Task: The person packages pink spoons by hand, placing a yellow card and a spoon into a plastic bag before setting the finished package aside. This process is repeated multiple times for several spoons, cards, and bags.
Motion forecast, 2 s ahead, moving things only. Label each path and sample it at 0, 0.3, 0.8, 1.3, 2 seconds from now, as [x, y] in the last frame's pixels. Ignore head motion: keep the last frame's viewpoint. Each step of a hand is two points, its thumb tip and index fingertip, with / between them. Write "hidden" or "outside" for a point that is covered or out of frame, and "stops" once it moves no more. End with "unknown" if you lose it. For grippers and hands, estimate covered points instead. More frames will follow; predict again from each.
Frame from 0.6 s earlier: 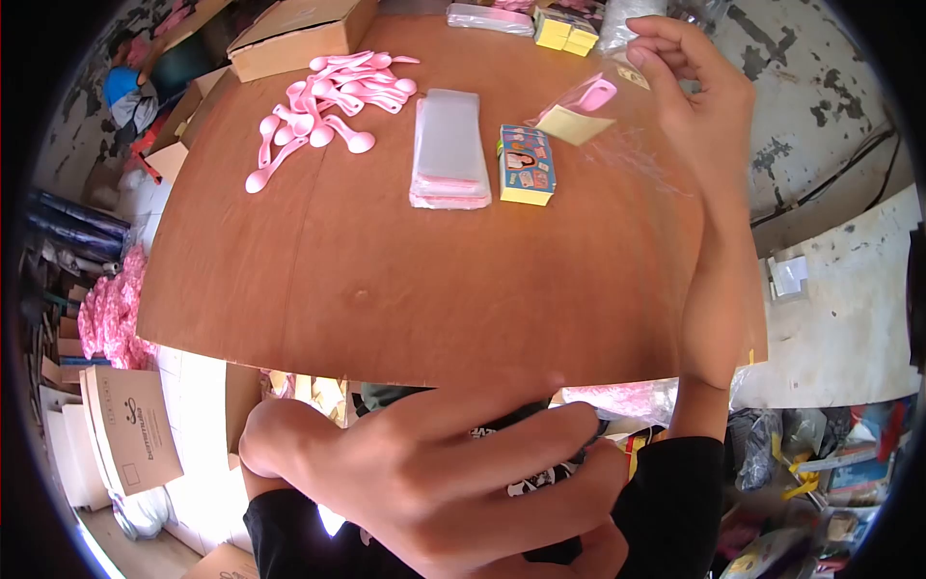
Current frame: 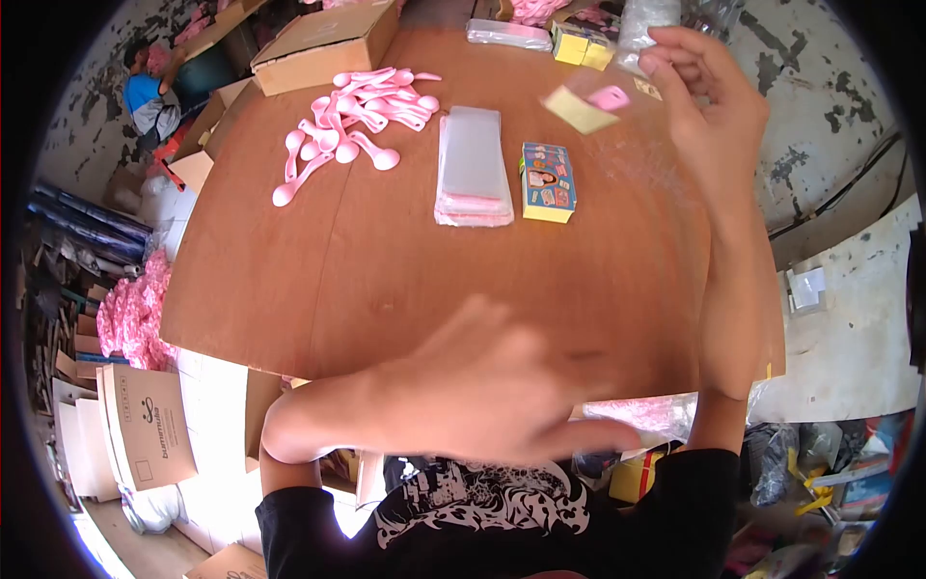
clear plastic bag with pink spoon and yellow card: [599, 101] [563, 276] [506, 293] [524, 269] [508, 253]
left hand: [613, 405]/[576, 391] [550, 221]/[561, 188] [519, 246]/[529, 220] [510, 234]/[528, 208] [517, 227]/[508, 178]
right hand: [655, 55]/[657, 29] [591, 181]/[586, 155] [542, 225]/[549, 219] [670, 141]/[666, 146] [538, 219]/[528, 213]

